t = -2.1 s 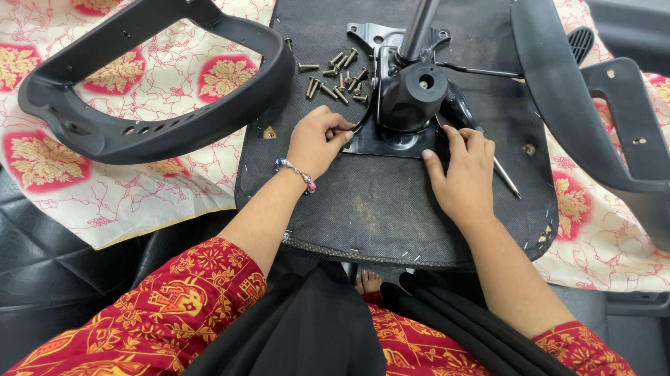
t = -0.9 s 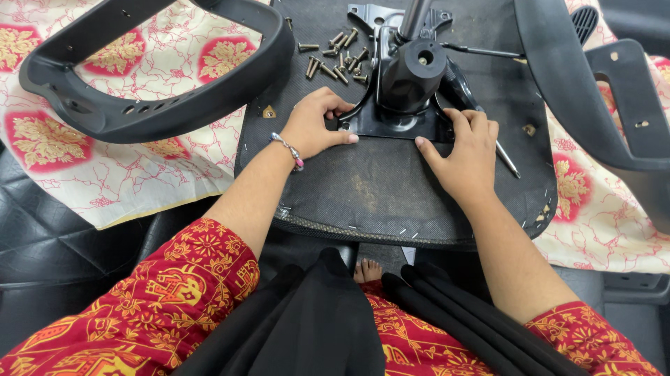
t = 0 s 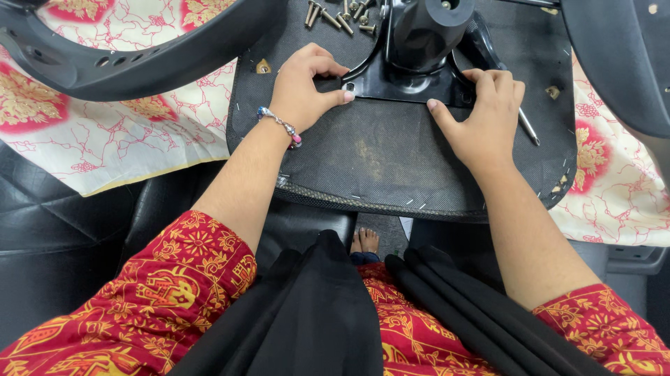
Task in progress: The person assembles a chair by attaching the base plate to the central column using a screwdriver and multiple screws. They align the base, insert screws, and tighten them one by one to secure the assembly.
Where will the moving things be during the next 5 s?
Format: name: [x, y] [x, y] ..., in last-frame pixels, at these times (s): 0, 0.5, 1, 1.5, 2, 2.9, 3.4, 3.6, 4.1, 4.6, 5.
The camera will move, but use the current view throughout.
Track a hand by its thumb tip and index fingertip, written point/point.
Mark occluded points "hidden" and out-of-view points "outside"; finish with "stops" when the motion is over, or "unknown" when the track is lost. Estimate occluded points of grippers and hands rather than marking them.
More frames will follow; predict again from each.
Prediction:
black metal base plate with column: [415, 37] [419, 30] [418, 31] [422, 31] [426, 29] [429, 28] [427, 26] [427, 24] [431, 33] stops
left hand: [350, 100]/[346, 74] [362, 103]/[351, 69] [360, 100]/[360, 67] [387, 100]/[364, 64] [436, 79]/[379, 20] [436, 80]/[382, 21] [433, 76]/[377, 21] [433, 76]/[376, 21] [431, 73]/[379, 18] [429, 73]/[377, 16] [379, 64]/[378, 31]
right hand: [433, 106]/[467, 78] [434, 105]/[468, 73] [433, 108]/[468, 76] [437, 105]/[469, 75] [436, 92]/[465, 57] [432, 86]/[464, 59] [429, 87]/[462, 49] [444, 90]/[462, 51] [475, 109]/[487, 88] [473, 110]/[488, 86] [478, 105]/[488, 88]

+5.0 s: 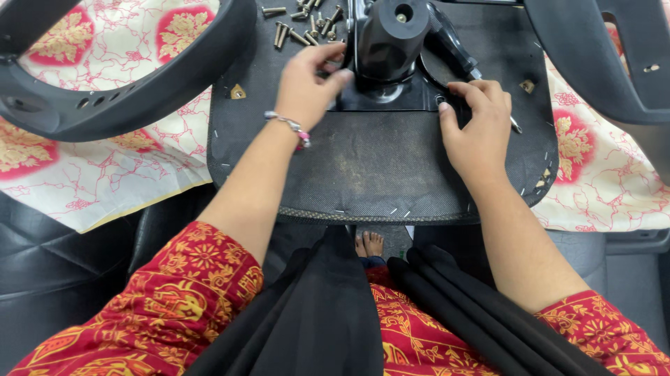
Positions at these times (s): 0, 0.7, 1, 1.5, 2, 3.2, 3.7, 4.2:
black-handled screwdriver: [464, 61] [464, 61] [464, 61] [464, 61] [464, 61] [474, 62] [458, 85] [459, 68]
metal screw: [298, 38] [298, 38] [298, 38] [296, 47] [314, 94] [335, 92] [325, 92] [324, 94]
left hand: [346, 77]/[342, 46] [294, 64]/[289, 40] [301, 57]/[300, 23] [305, 51]/[291, 51] [324, 97]/[318, 93] [341, 99]/[336, 84] [333, 98]/[328, 92] [332, 97]/[333, 88]
right hand: [444, 108]/[451, 90] [454, 103]/[458, 86] [459, 104]/[460, 91] [460, 105]/[461, 93] [466, 108]/[478, 86] [493, 88]/[488, 95] [470, 109]/[458, 119] [424, 99]/[413, 105]

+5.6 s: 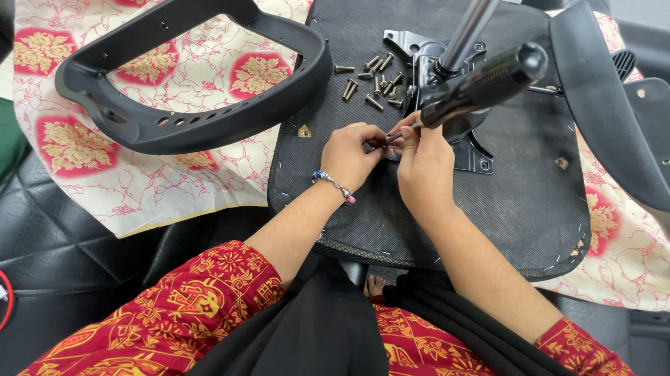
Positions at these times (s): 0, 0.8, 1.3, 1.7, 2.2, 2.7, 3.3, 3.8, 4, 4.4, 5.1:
black-handled screwdriver: [461, 101] [435, 72] [430, 65] [431, 65] [408, 64] [417, 68] [417, 66] [413, 65] [404, 67] [402, 69] [424, 65]
right hand: [407, 123]/[407, 123] [399, 115]/[405, 107] [387, 115]/[405, 110] [395, 112]/[391, 108] [376, 116]/[393, 116] [389, 117]/[386, 108] [381, 118]/[398, 112] [387, 119]/[388, 115] [380, 116]/[388, 113] [375, 119]/[386, 110] [388, 121]/[390, 118]

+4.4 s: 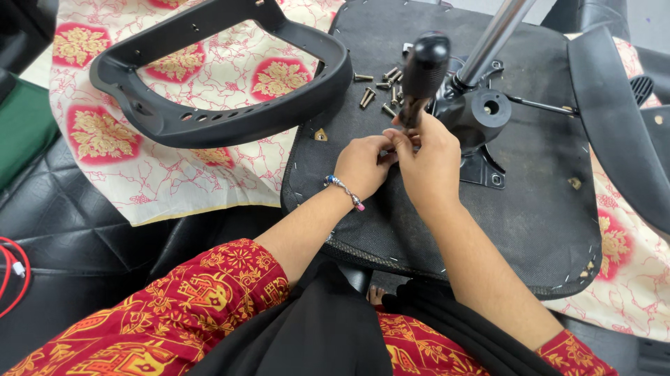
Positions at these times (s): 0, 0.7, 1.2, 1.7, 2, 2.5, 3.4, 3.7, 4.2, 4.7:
black-handled screwdriver: [419, 86] [447, 81] [431, 86] [505, 122] [460, 179] [460, 185] [469, 180] stops
left hand: [397, 154]/[398, 148] [399, 154]/[397, 145] [397, 156]/[396, 139] [394, 156]/[401, 148] [402, 160]/[399, 148] [395, 160]/[400, 145] [389, 156]/[396, 142] [385, 153]/[394, 136] [381, 155]/[393, 139] [377, 154]/[387, 142]
right hand: [390, 132]/[400, 124] [402, 134]/[404, 132] [393, 133]/[407, 133] [450, 150]/[450, 155] [489, 187]/[488, 180] [492, 196]/[496, 178] [396, 165]/[395, 146] [396, 155]/[390, 139] [392, 157]/[391, 150] [387, 156]/[402, 157]

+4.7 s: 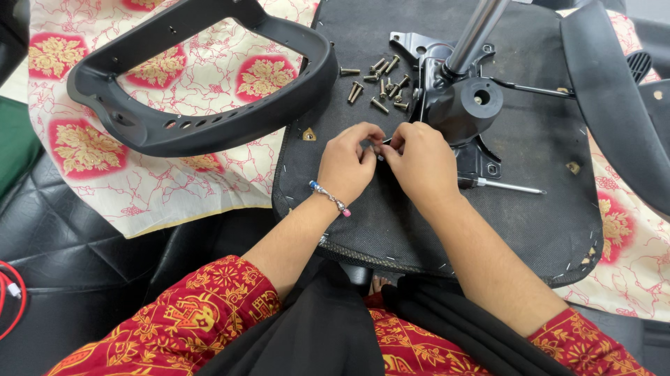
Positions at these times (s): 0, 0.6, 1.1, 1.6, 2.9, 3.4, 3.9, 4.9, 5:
black-handled screwdriver: [470, 182] [470, 182] [466, 183] [460, 123] [464, 91] [422, 90] [435, 83] [423, 68] [430, 68]
metal screw: [380, 153] [387, 150] [394, 152] [391, 153] [389, 145] stops
left hand: [371, 148]/[380, 135] [396, 156]/[386, 145] [393, 153]/[395, 149] [389, 151]/[398, 149] [393, 152]/[390, 144] [399, 154]/[388, 140] [389, 149]/[387, 140] [393, 150]/[389, 144] [396, 151]/[388, 143]
right hand: [382, 149]/[397, 149] [462, 181]/[456, 163] [504, 189]/[510, 185] [461, 173]/[454, 167] [405, 133]/[411, 129] [387, 131]/[404, 120] [395, 129]/[392, 129] [392, 125]/[387, 120] [394, 124]/[392, 121]

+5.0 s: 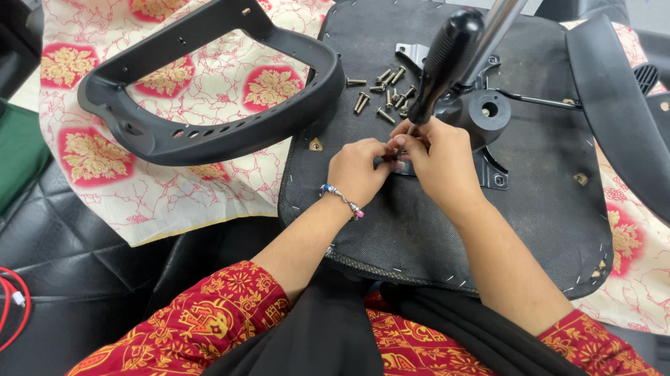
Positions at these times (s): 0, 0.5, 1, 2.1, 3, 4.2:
black-handled screwdriver: [437, 84] [438, 82] [431, 82] [418, 87] [431, 73] [425, 81]

